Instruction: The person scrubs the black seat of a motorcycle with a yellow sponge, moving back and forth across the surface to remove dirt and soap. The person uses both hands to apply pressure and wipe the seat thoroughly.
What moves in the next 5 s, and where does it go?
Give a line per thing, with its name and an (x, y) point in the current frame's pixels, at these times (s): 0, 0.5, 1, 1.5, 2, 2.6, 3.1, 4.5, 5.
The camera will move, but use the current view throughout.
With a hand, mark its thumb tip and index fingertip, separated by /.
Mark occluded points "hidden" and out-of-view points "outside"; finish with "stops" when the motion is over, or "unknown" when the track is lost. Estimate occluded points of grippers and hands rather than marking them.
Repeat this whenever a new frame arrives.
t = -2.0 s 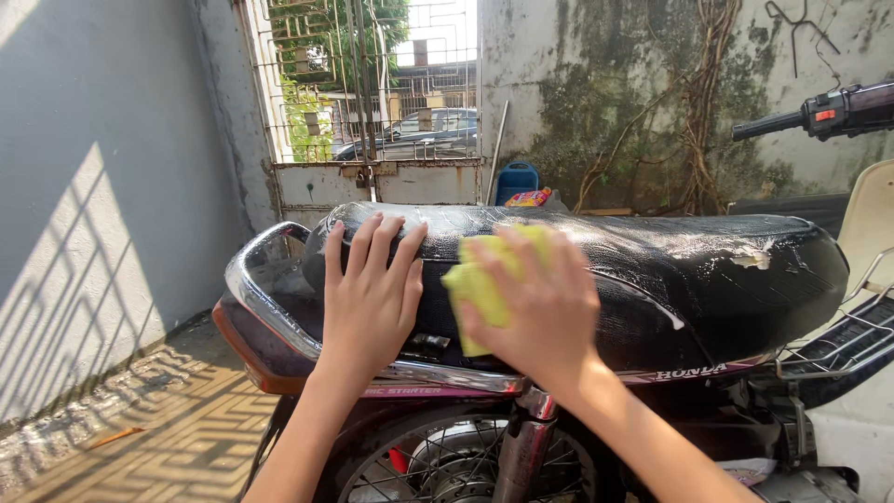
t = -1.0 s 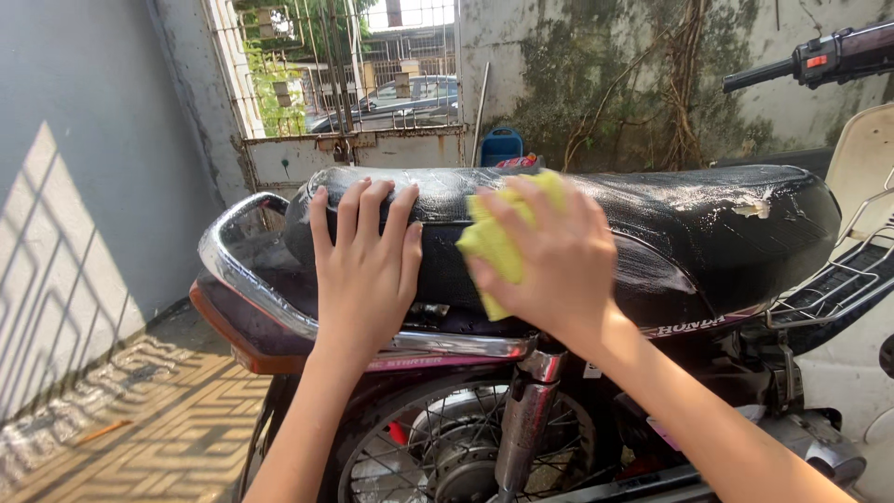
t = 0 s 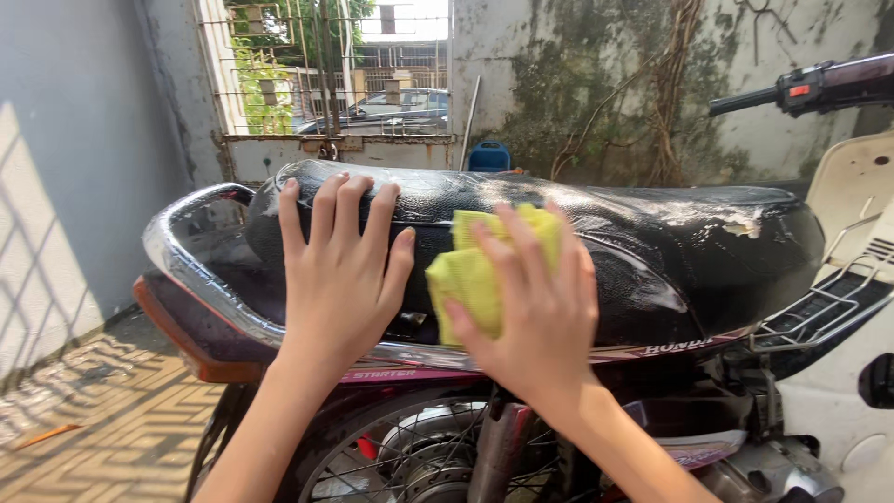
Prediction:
yellow sponge cloth: (494, 271) (502, 269) (560, 254) (601, 225) (527, 229) (536, 250) (536, 269) (375, 237) (391, 234)
left hand: (407, 234)/(391, 194) (396, 227)/(381, 187) (398, 225)/(377, 186) (395, 230)/(378, 188) (393, 233)/(376, 190) (383, 231)/(375, 191) (378, 232)/(375, 188) (360, 270)/(330, 190) (492, 290)/(439, 186)
right hand: (445, 298)/(478, 226) (455, 283)/(496, 211) (531, 250)/(562, 208) (595, 218)/(620, 210) (490, 238)/(528, 169) (487, 310)/(474, 227) (510, 349)/(463, 279) (348, 231)/(318, 191) (490, 219)/(472, 172)

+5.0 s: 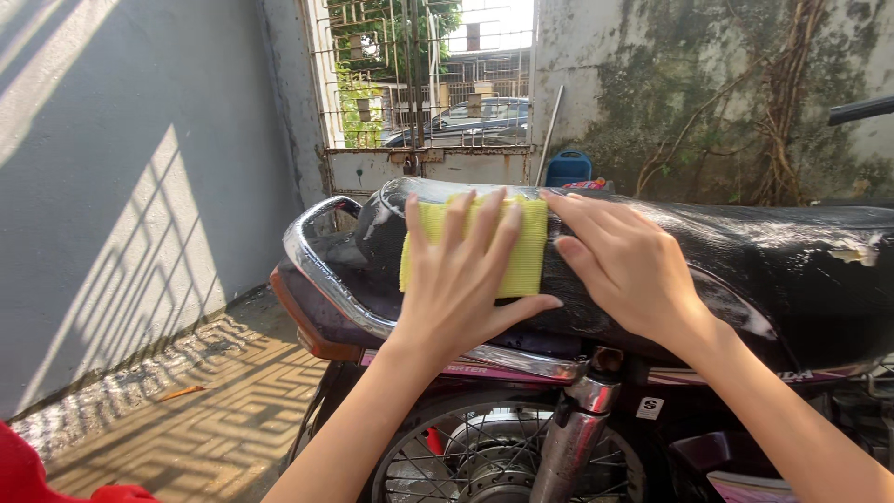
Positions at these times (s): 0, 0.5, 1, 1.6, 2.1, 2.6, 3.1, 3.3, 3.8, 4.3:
yellow sponge cloth: (472, 247) (453, 260) (442, 254) (434, 255) (428, 244) (468, 248) (515, 247) (633, 274) (696, 298) (755, 301)
left hand: (561, 303)/(517, 207) (525, 302)/(518, 230) (514, 248)/(480, 212) (492, 265)/(487, 223) (491, 229)/(474, 202) (541, 243)/(526, 210) (596, 238)/(573, 208) (727, 296)/(720, 255) (811, 326)/(787, 261) (860, 390)/outside
right hand: (563, 239)/(549, 194) (568, 231)/(549, 210) (573, 224)/(553, 211) (576, 240)/(559, 225) (587, 239)/(565, 225) (638, 271)/(634, 219) (696, 288)/(673, 224) (756, 282)/(702, 227) (877, 307)/(789, 260) (874, 310)/(838, 251)

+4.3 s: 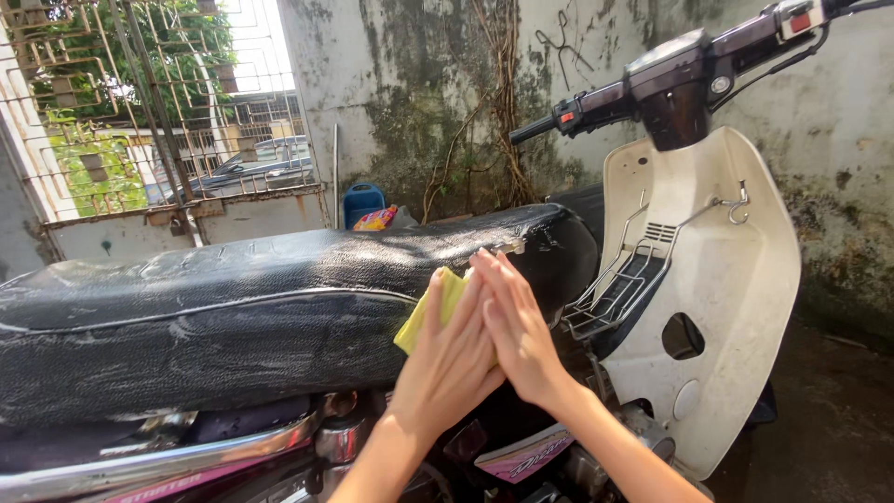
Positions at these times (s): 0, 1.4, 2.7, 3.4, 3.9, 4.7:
yellow sponge cloth: (436, 312) (551, 230) (570, 264) (527, 240) (512, 250) (485, 264)
left hand: (512, 359)/(510, 286) (504, 285)/(487, 242) (466, 339)/(481, 279) (389, 344)/(413, 289) (322, 333)/(330, 274) (311, 343)/(314, 283)
right hand: (490, 301)/(474, 258) (547, 234)/(537, 211) (567, 268)/(573, 238) (496, 236)/(483, 214) (454, 245)/(444, 245) (452, 275)/(465, 237)

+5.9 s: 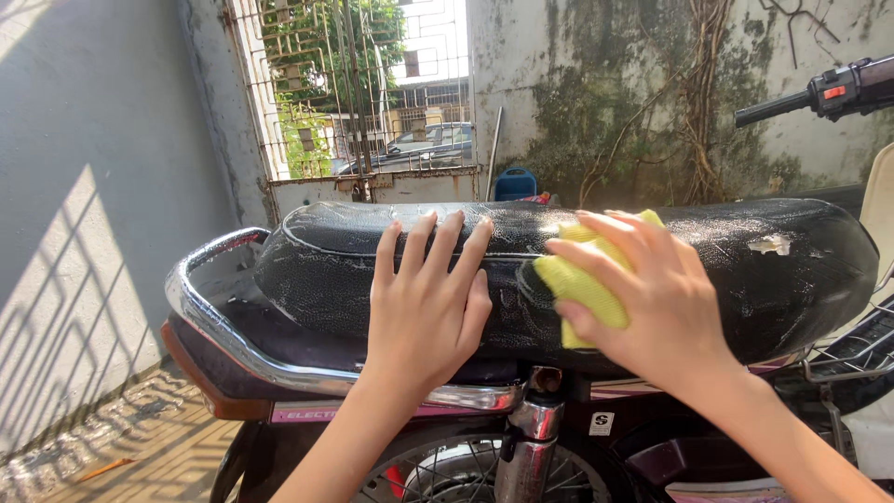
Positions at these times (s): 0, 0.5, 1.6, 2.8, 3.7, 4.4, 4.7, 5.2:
yellow sponge cloth: (598, 277) (605, 266) (482, 260) (477, 231) (492, 238) (567, 300) (599, 260) (660, 339)
left hand: (483, 277)/(488, 226) (494, 280)/(492, 227) (411, 277)/(397, 225) (390, 273)/(372, 219) (402, 255)/(375, 219) (489, 266)/(473, 220) (515, 269)/(498, 220) (533, 280)/(502, 225)
right hand: (560, 304)/(557, 248) (572, 269)/(568, 239) (430, 282)/(415, 235) (403, 216)/(434, 214) (428, 217)/(458, 215) (515, 312)/(540, 259) (556, 243)/(576, 227) (615, 349)/(638, 294)

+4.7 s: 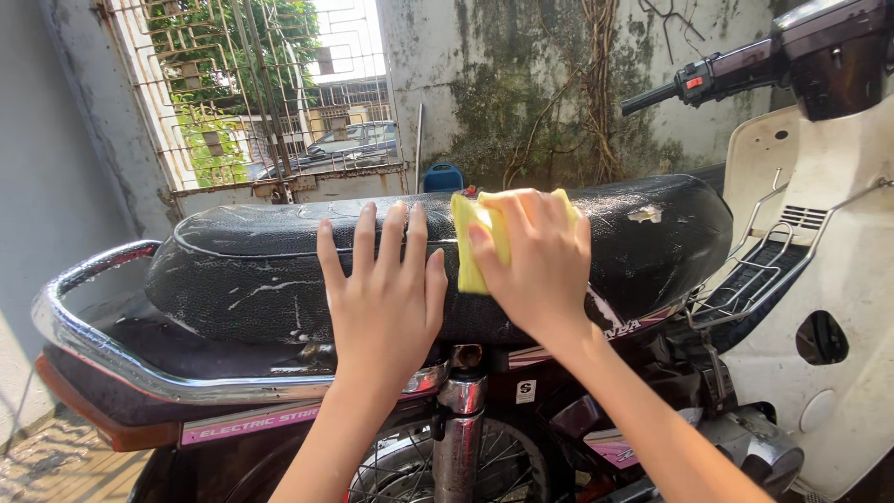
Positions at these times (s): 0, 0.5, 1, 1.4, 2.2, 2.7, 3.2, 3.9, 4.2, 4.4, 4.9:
yellow sponge cloth: (508, 240) (560, 300) (562, 300) (496, 262) (376, 252) (323, 247) (292, 251) (274, 283) (265, 254) (293, 246) (211, 229)
left hand: (436, 253)/(418, 212) (452, 261)/(422, 216) (449, 262)/(420, 218) (432, 266)/(417, 214) (290, 276)/(288, 231) (244, 275)/(235, 229) (210, 290)/(197, 233) (191, 298)/(167, 243) (299, 260)/(255, 203) (391, 258)/(320, 182) (278, 207)/(227, 187)
right hand: (471, 228)/(489, 214) (525, 313)/(541, 265) (523, 306)/(537, 253) (455, 254)/(467, 215) (315, 252)/(338, 220) (255, 242)/(277, 180) (223, 246)/(238, 214) (211, 310)/(208, 243) (287, 211)/(258, 146) (367, 198)/(367, 207) (360, 196)/(372, 217)

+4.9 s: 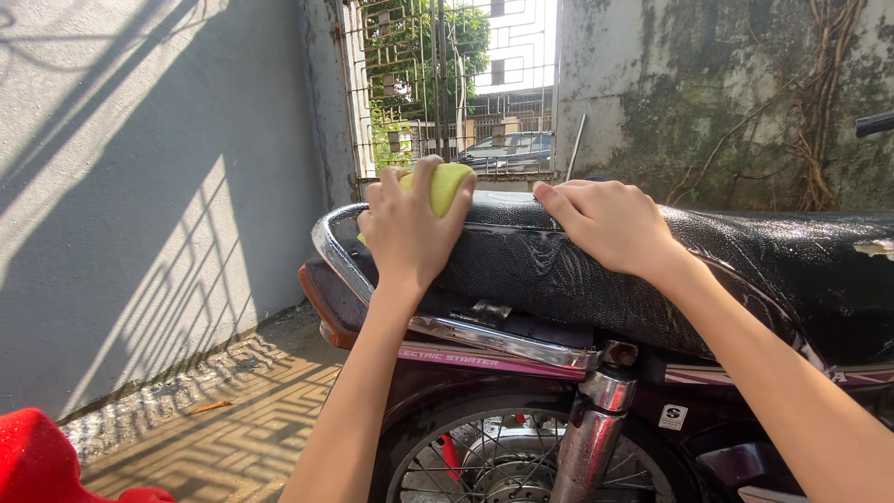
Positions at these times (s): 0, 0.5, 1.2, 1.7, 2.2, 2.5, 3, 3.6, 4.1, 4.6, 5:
yellow sponge cloth: (423, 200) (411, 212) (461, 237) (519, 260) (548, 247) (599, 263) (692, 262) (679, 285) (712, 243) (768, 240) (779, 236)
left hand: (476, 188)/(439, 169) (452, 210)/(410, 189) (536, 239)/(498, 187) (596, 300)/(586, 224) (639, 248)/(596, 178) (696, 303)/(670, 218) (800, 333)/(790, 193) (602, 299)/(603, 217) (642, 247)/(649, 214) (675, 245)/(670, 211) (691, 244)/(684, 208)
right hand: (545, 187)/(545, 210) (528, 212)/(542, 200) (576, 178)/(548, 203) (609, 182)/(580, 204) (702, 185)/(628, 201) (740, 203)/(657, 201) (777, 228)/(743, 181) (623, 308)/(642, 247) (689, 243)/(691, 211) (741, 247)/(729, 202) (762, 233)/(747, 208)

